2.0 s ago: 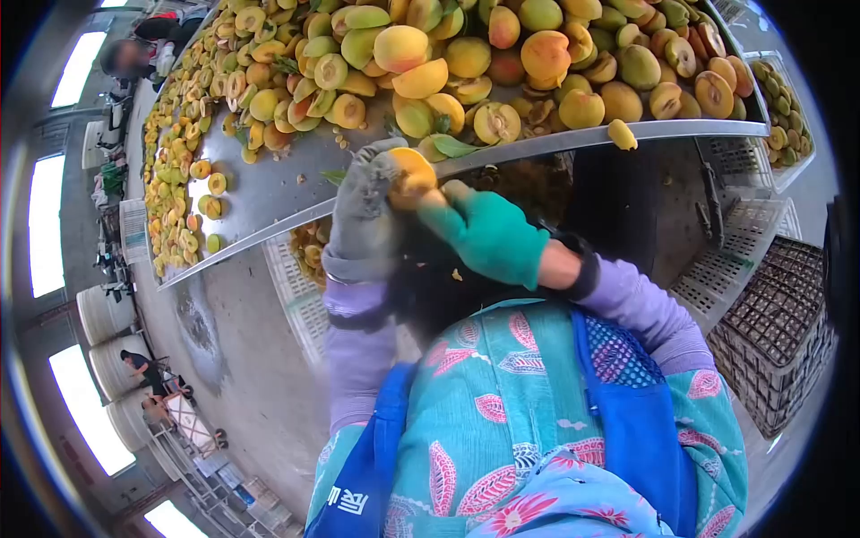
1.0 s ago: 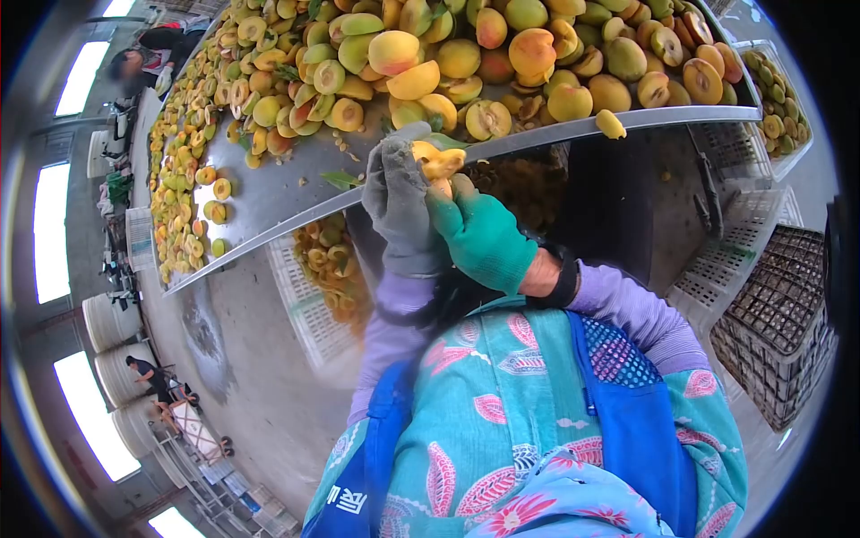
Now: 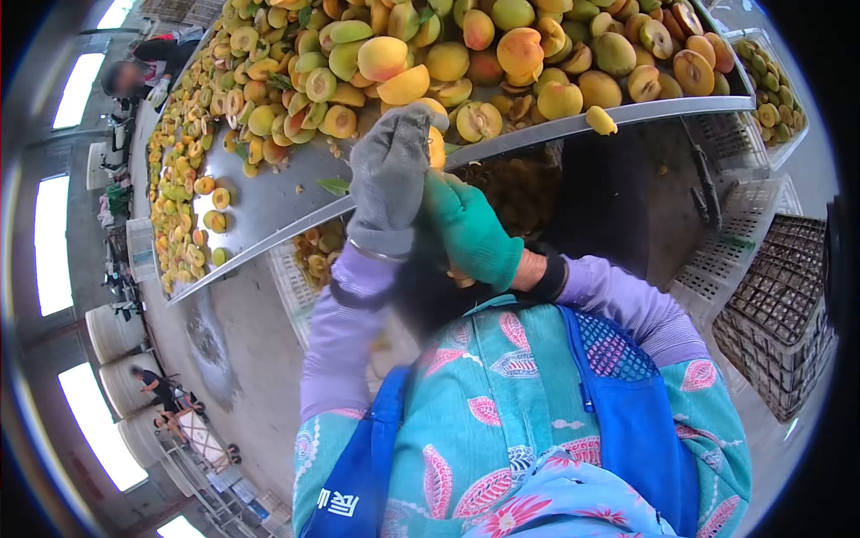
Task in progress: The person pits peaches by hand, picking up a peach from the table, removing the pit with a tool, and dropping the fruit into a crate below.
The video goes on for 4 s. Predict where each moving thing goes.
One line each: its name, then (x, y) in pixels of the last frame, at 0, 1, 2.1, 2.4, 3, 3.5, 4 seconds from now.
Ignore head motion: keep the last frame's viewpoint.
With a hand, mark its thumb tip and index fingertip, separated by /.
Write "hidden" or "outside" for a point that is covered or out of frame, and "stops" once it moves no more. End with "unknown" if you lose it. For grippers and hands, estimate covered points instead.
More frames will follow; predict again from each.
wooden-handled pitting tool: (449, 235) (473, 219) (386, 181) (393, 183) (402, 186) (411, 190) (430, 247)
yellow peach half: (337, 121) (337, 121) (366, 169) (367, 174) (380, 175) (390, 175) (403, 164)
left hand: (421, 116)/(441, 126) (298, 201)/(283, 200) (360, 164)/(360, 143) (351, 175)/(358, 149) (397, 167)/(386, 154) (389, 158)/(397, 151) (394, 125)/(414, 142)
right hand: (423, 173)/(408, 201) (452, 176)/(448, 204) (380, 195)/(404, 186) (381, 188)/(396, 196) (390, 191)/(401, 200) (400, 196)/(409, 203) (392, 175)/(391, 207)

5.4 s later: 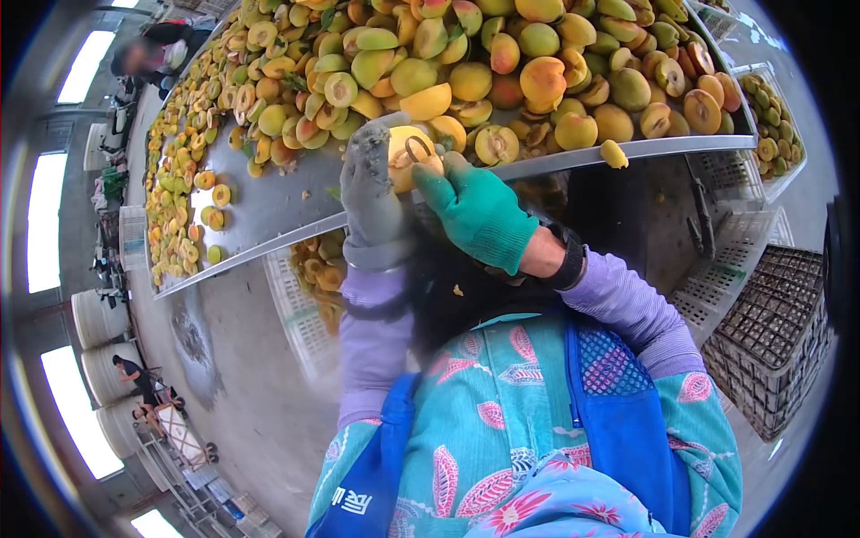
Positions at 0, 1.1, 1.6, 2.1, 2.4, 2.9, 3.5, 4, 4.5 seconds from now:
wooden-handled pitting tool: (430, 165) (464, 240) (467, 253) (491, 146) (444, 153) (450, 173) (478, 226) (452, 244) (458, 250)
large red-blushed peach half: (410, 156) (434, 164) hidden hidden hidden hidden hidden hidden hidden
large orange-yellow peach half: (426, 102) (426, 102) (426, 102) (415, 110) (421, 145) (436, 152) (462, 153) (440, 168) (316, 245)
left hand: (374, 139)/(395, 122) (400, 139)/(440, 142) (310, 243)/(309, 238) (424, 125)/(395, 97) (420, 149)/(411, 124) (436, 142)/(430, 122) (446, 123)/(462, 128) (433, 136)/(450, 144) (315, 222)/(329, 214)
right hand: (420, 174)/(434, 168) (428, 183)/(429, 223) (438, 211)/(442, 250) (478, 126)/(481, 156) (434, 160)/(457, 165) (439, 176)/(450, 186) (455, 160)/(446, 198) (430, 181)/(427, 223) (432, 202)/(425, 243)

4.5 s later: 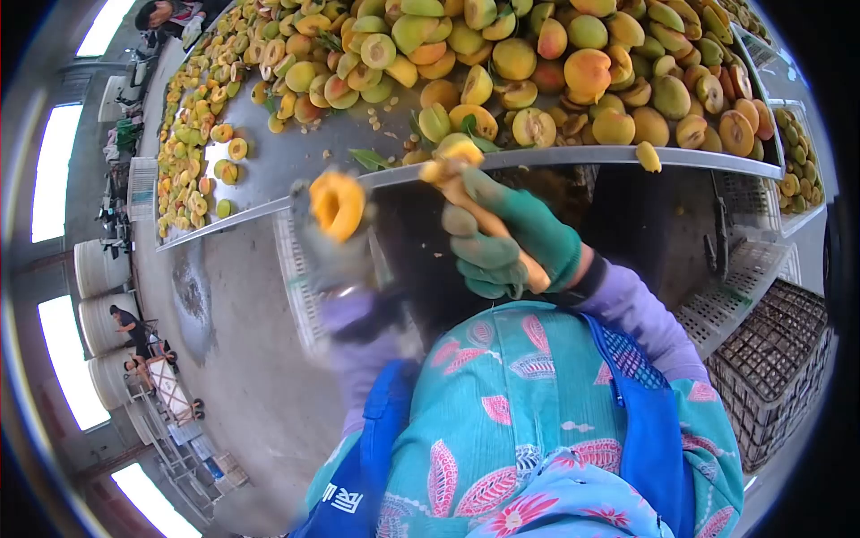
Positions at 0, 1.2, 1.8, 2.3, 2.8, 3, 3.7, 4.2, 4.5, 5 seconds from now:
wooden-handled pitting tool: (490, 226) (464, 175) (496, 227) (472, 242) (545, 161) (498, 152) (494, 162) (506, 222) (483, 231) (470, 220)
yellow-green peach half: (434, 122) (465, 156) (478, 145) (369, 196) hidden hidden hidden hidden hidden hidden
yellow peach half: (473, 124) (473, 124) (473, 124) (473, 124) (495, 106) (476, 113) (498, 144) (503, 144) (478, 163) (463, 150)
left hand: (338, 181)/(353, 174) (434, 122)/(441, 127) (452, 110)/(477, 126) (360, 168)/(381, 160) (501, 123)/(487, 91) (460, 113)/(458, 98) (454, 125)/(469, 114) (473, 102)/(495, 118) (472, 109)/(485, 134) (469, 97)/(472, 118)
right hand: (470, 173)/(458, 214) (453, 178)/(449, 191) (472, 165)/(459, 211) (454, 193)/(458, 236) (534, 155)/(524, 178) (492, 158)/(501, 170) (483, 160)/(482, 181) (489, 160)/(469, 191) (464, 168)/(451, 199) (449, 146)/(440, 190)

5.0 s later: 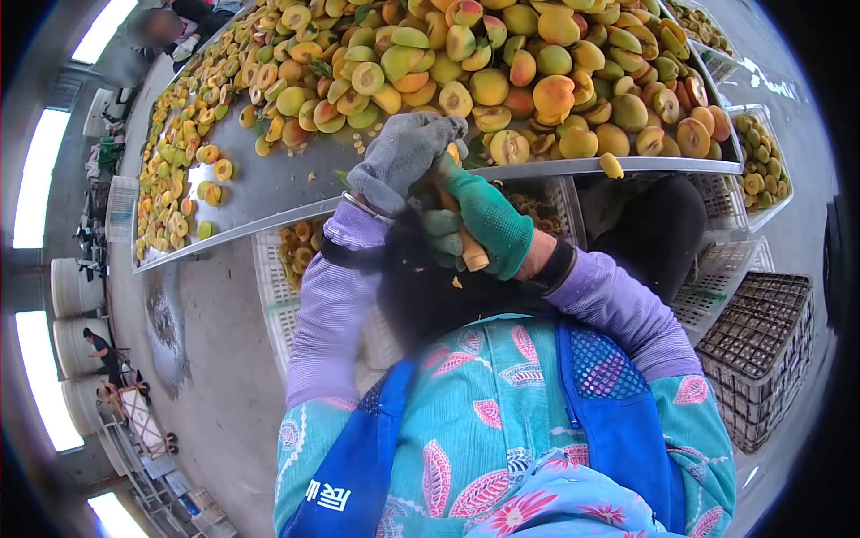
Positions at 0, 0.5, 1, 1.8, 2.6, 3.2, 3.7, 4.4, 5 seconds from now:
wooden-handled pitting tool: (457, 218) (453, 212) (484, 235) (460, 172) (463, 178) (467, 181) (474, 226) (501, 213) (464, 156)
yellow peach half: (451, 153) (436, 143) hidden hidden hidden hidden hidden hidden hidden
yellow-green peach half: (423, 166) (423, 166) (423, 166) (442, 157) (450, 161) (455, 163) (469, 154) (319, 220) hidden
left hand: (454, 115)/(455, 135) (414, 114)/(442, 128) (363, 168)/(350, 166) (419, 128)/(452, 131) (412, 129)/(454, 136) (420, 130)/(457, 137) (459, 114)/(478, 139) (341, 190)/(343, 191) (422, 131)/(422, 108)
right hand: (438, 154)/(430, 191) (439, 156)/(423, 190) (470, 182)/(464, 217) (451, 177)/(461, 189) (456, 185)/(470, 193) (461, 188)/(470, 194) (466, 164)/(446, 197) (478, 175)/(476, 208) (461, 157)/(469, 174)

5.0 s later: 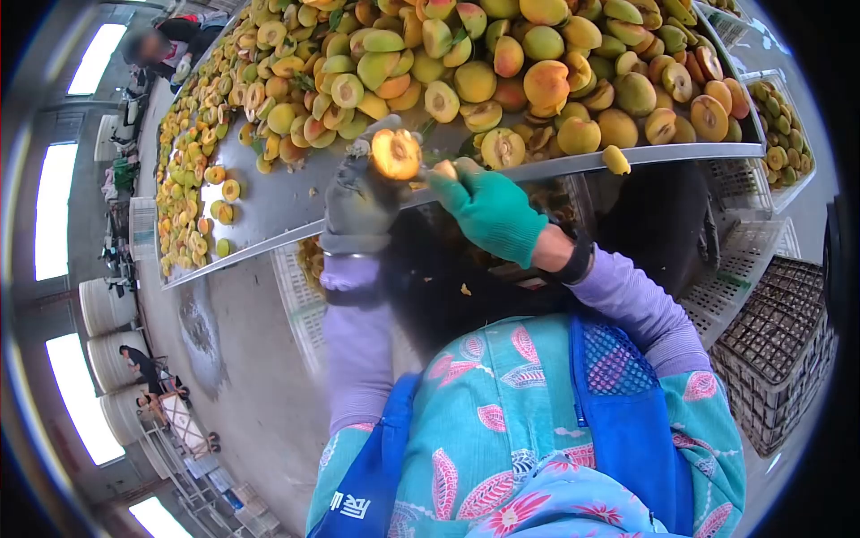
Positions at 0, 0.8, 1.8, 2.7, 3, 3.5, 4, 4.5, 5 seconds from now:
wooden-handled pitting tool: (445, 172) (430, 188) (446, 188) (470, 243) (495, 245) (449, 166) (450, 172) (458, 170) (480, 242)
orange peach half: (395, 153) (420, 175) (437, 174) (352, 214) hidden hidden hidden hidden hidden
pale yellow peach half: (441, 101) (441, 101) (441, 101) (441, 101) (441, 101) (419, 149) (429, 148) (452, 148) (461, 161)
left hand: (394, 154)/(395, 125) (391, 150)/(415, 143) (401, 146)/(429, 140) (344, 192)/(364, 187) (418, 120)/(397, 99) (418, 136)/(425, 122) (392, 135)/(419, 117) (426, 128)/(431, 120) (436, 126)/(464, 134)
right hand: (439, 177)/(454, 188) (425, 205)/(451, 195) (441, 201)/(458, 198) (451, 201)/(448, 237) (472, 196)/(473, 235) (443, 174)/(464, 175) (444, 181)/(463, 186) (445, 180)/(453, 189) (451, 176)/(444, 210)

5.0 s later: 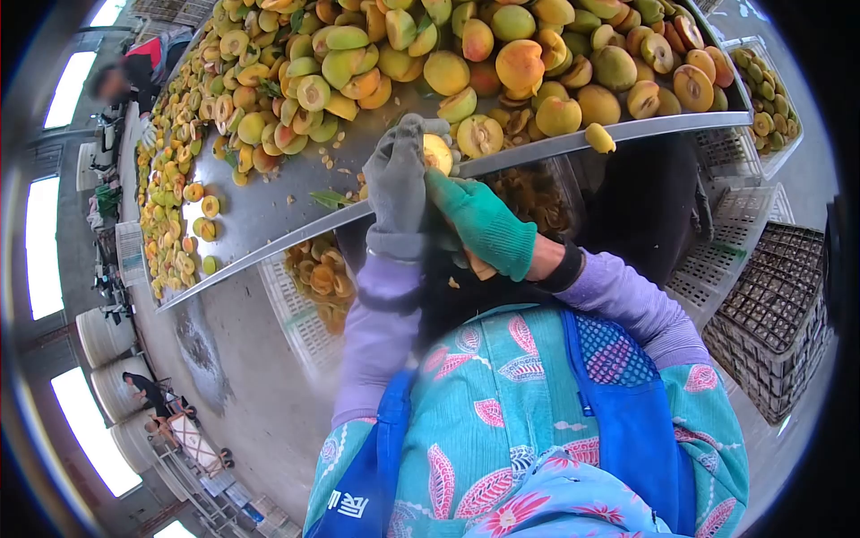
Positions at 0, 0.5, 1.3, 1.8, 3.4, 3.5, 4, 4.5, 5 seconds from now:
wooden-handled pitting tool: (462, 239) (432, 229) (512, 162) (457, 159) hidden (437, 238) (397, 265) (397, 285) (418, 282)
pale yellow peach half: (435, 155) (393, 164) hidden hidden hidden hidden hidden hidden hidden
yellow-green peach half: (480, 136) (480, 136) (452, 125) (432, 129) (397, 163) (379, 154) (380, 181) (382, 208) hidden
left hand: (404, 121)/(436, 125) (353, 144)/(394, 142) (455, 138)/(436, 112) (418, 121)/(418, 114) (379, 153)/(389, 141) (367, 153)/(377, 144) (361, 159)/(389, 171) (367, 184)/(396, 191) (290, 268)/(291, 258)
right hand: (425, 172)/(421, 209) (407, 185)/(409, 225) (498, 159)/(493, 184) (448, 169)/(466, 167) (419, 225)/(415, 201) (408, 178)/(407, 200) (366, 204)/(367, 233) (360, 235)/(362, 269) (386, 238)/(390, 280)

